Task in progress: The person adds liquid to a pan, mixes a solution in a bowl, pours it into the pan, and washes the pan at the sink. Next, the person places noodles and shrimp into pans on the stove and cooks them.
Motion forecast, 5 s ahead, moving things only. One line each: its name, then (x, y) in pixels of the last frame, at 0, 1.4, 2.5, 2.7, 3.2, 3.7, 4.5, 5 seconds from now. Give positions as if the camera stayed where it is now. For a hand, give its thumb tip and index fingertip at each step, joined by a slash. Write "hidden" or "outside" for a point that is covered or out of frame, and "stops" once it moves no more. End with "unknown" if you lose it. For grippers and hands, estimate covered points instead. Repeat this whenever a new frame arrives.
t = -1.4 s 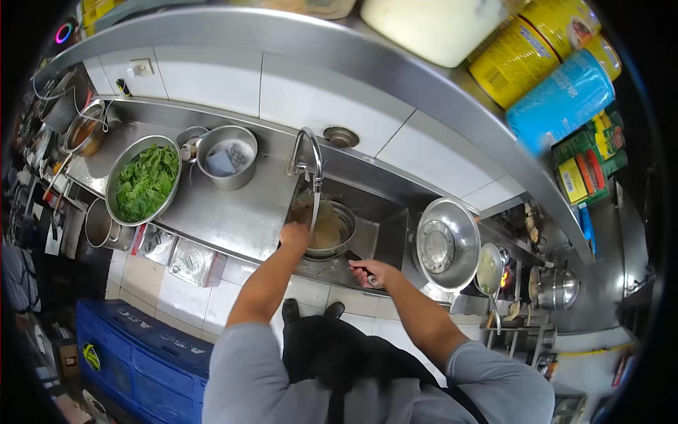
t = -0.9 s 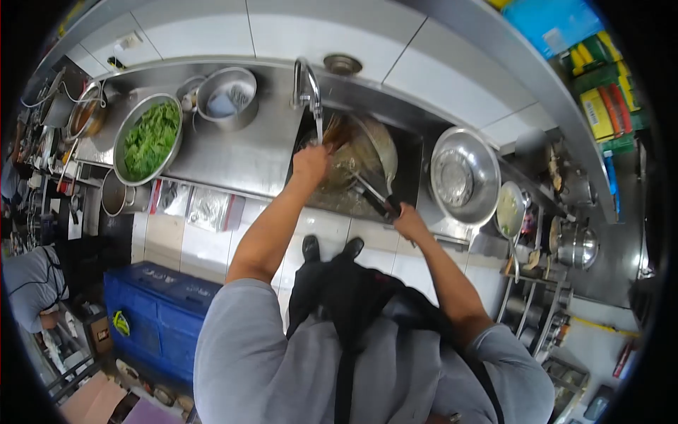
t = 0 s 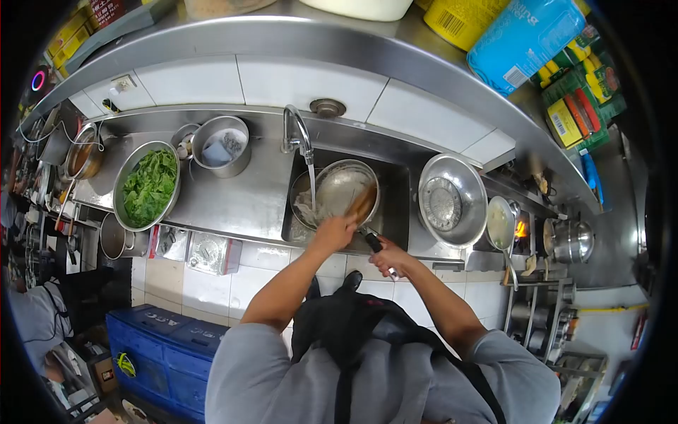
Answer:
steel frying pan with black handle: (346, 193) (346, 191) (334, 191) (358, 184) (364, 193) (414, 234) (549, 261) (528, 230)
bamboo wok brush: (358, 207) (260, 197) (247, 189) stops
left hand: (347, 224)/(350, 215) (256, 225)/(257, 211) (380, 188)/(374, 176) (361, 226)/(362, 216) (293, 161)/(302, 160) (304, 180)/(297, 177) (464, 303)/(459, 307) (537, 268)/(535, 269)
right hand: (371, 263)/(375, 257) (381, 268)/(387, 262) (367, 272)/(373, 266) (383, 268)/(388, 262) (412, 270)/(414, 261) (460, 317)/(462, 312) (539, 298)/(539, 300) (532, 267)/(532, 269)

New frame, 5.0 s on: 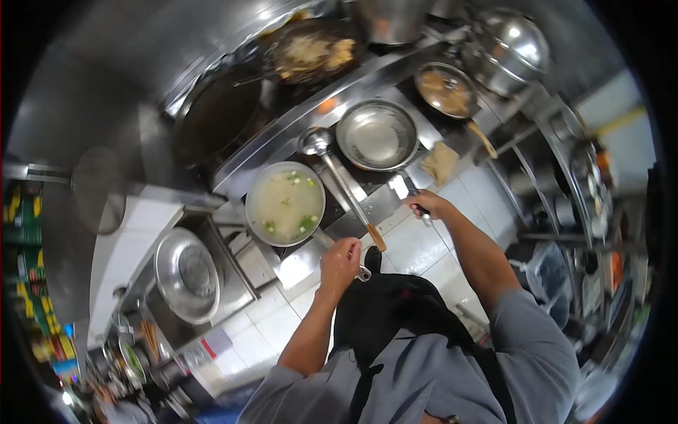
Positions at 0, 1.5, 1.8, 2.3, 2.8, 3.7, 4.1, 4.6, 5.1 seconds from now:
steel ladle with wooden grip: (339, 182) (304, 229) (281, 253) (261, 267) (263, 244) (310, 247) (310, 219) (331, 181) (321, 172)
left hand: (354, 248)/(354, 249) (331, 280)/(318, 274) (288, 313)/(278, 303) (242, 317)/(239, 305) (284, 294)/(276, 286) (350, 283)/(341, 278) (364, 248)/(354, 245) (382, 217)/(378, 215) (473, 372)/(465, 372)
right hand: (403, 203)/(409, 203) (364, 265)/(365, 262) (330, 260)/(328, 261) (334, 258)/(332, 263) (350, 258)/(345, 274) (445, 165)/(443, 158) (439, 164)/(438, 156) (459, 228)/(458, 222) (431, 318)/(420, 314)

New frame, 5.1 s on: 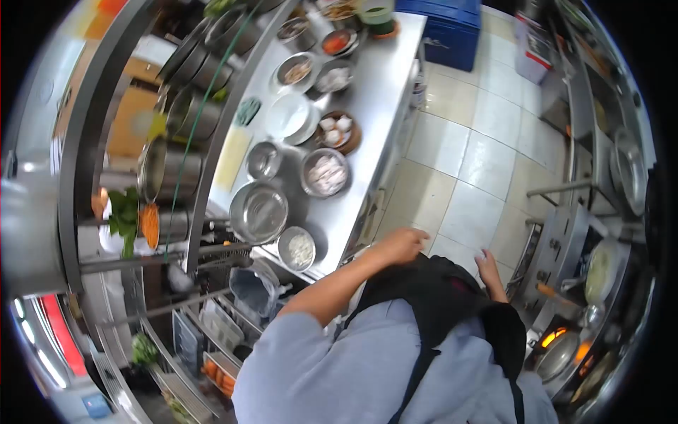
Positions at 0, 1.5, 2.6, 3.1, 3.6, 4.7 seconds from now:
small steel bowl: (297, 249) (622, 284) (605, 324) (612, 311) (624, 291) (616, 306)
left hand: (419, 246)/(424, 238) (614, 272)/(617, 273) (601, 275)/(600, 278) (616, 270)/(614, 275) (603, 289)/(608, 290) (608, 259)/(608, 263)
right hand: (474, 259)/(479, 252) (602, 283)/(602, 283) (584, 326)/(582, 330) (592, 314)/(589, 319) (605, 295)/(604, 297) (598, 308)/(595, 314)

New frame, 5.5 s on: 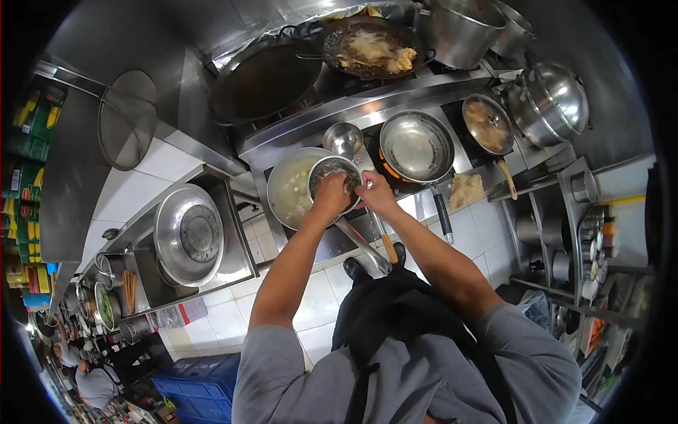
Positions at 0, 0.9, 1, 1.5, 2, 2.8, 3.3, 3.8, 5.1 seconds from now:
small steel bowl: (335, 184) (394, 201) (407, 211) (386, 229) (332, 317) (149, 274) (143, 268) (145, 268) (155, 272)
left hand: (347, 192)/(347, 178) (313, 180)/(315, 179) (314, 176)/(316, 174) (302, 185)/(311, 173) (185, 272)/(181, 262) (137, 266)/(139, 266) (149, 282)/(148, 274) (151, 279)/(151, 274) (146, 270)/(147, 268)
right hand: (356, 190)/(362, 189) (409, 214)/(416, 214) (420, 226)/(427, 227) (399, 258)/(407, 263) (326, 349)/(332, 337) (145, 278)/(150, 271) (141, 273)/(145, 269) (142, 270)/(144, 266) (149, 278)/(150, 271)

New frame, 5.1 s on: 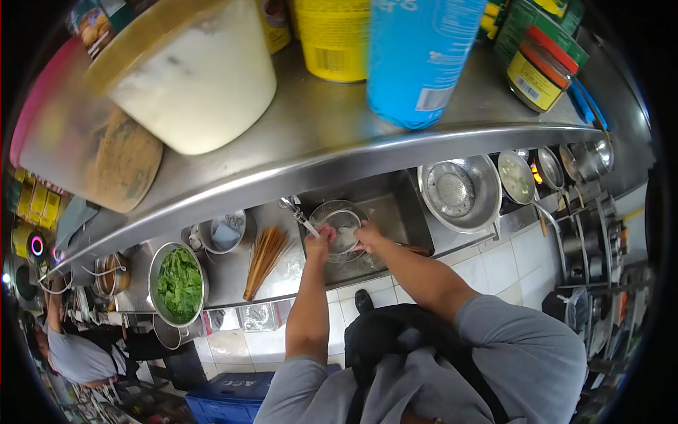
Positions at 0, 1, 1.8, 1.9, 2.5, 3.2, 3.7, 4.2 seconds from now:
small steel bowl: (343, 232) (338, 234) (378, 247) (389, 262) (523, 326) (560, 398) (560, 398) hidden
left hand: (327, 228)/(328, 225) (352, 263)/(350, 241) (316, 231)/(314, 223) (365, 214)/(363, 210) (523, 292)/(518, 290) (533, 289)/(528, 287) (559, 278)/(558, 277) (548, 243)/(547, 242)
right hand: (352, 235)/(349, 226) (340, 239)/(342, 239) (399, 245)/(389, 230) (406, 258)/(402, 247) (524, 333)/(520, 330) (574, 387)/(573, 383) (555, 332)/(551, 333) (569, 303)/(567, 305)

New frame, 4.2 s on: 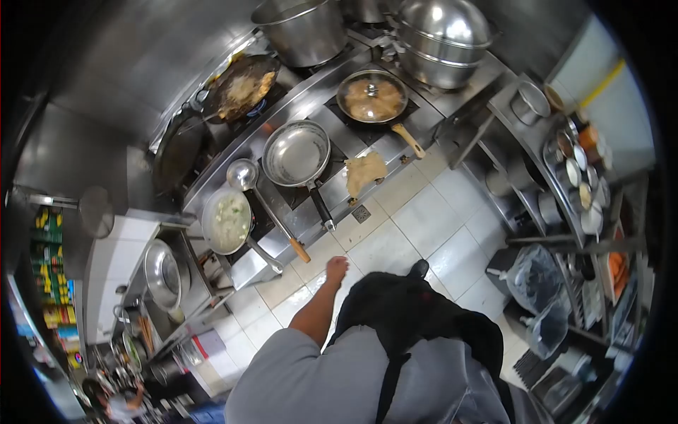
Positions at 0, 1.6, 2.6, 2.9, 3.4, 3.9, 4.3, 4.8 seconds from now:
tan cloth: (364, 172) (169, 152) (226, 131) (232, 133) (233, 120) (215, 130) (182, 171) (191, 172)
wire skimmer: (239, 92) (239, 92) (231, 81) (230, 84) (232, 77) (217, 74) (170, 121) (177, 137)
left hand: (345, 261)/(346, 258) (149, 145)/(159, 138) (215, 111)/(220, 110) (224, 114)/(228, 112) (222, 101)/(228, 100) (204, 111)/(209, 109) (172, 154)/(177, 151) (179, 159)/(183, 156)
right hand: (461, 318)/(460, 320) (457, 236)/(460, 231) (458, 247)/(455, 248) (460, 243)/(457, 244) (471, 231)/(468, 232) (467, 224)/(464, 225) (466, 236)/(463, 235) (463, 220)/(460, 218)

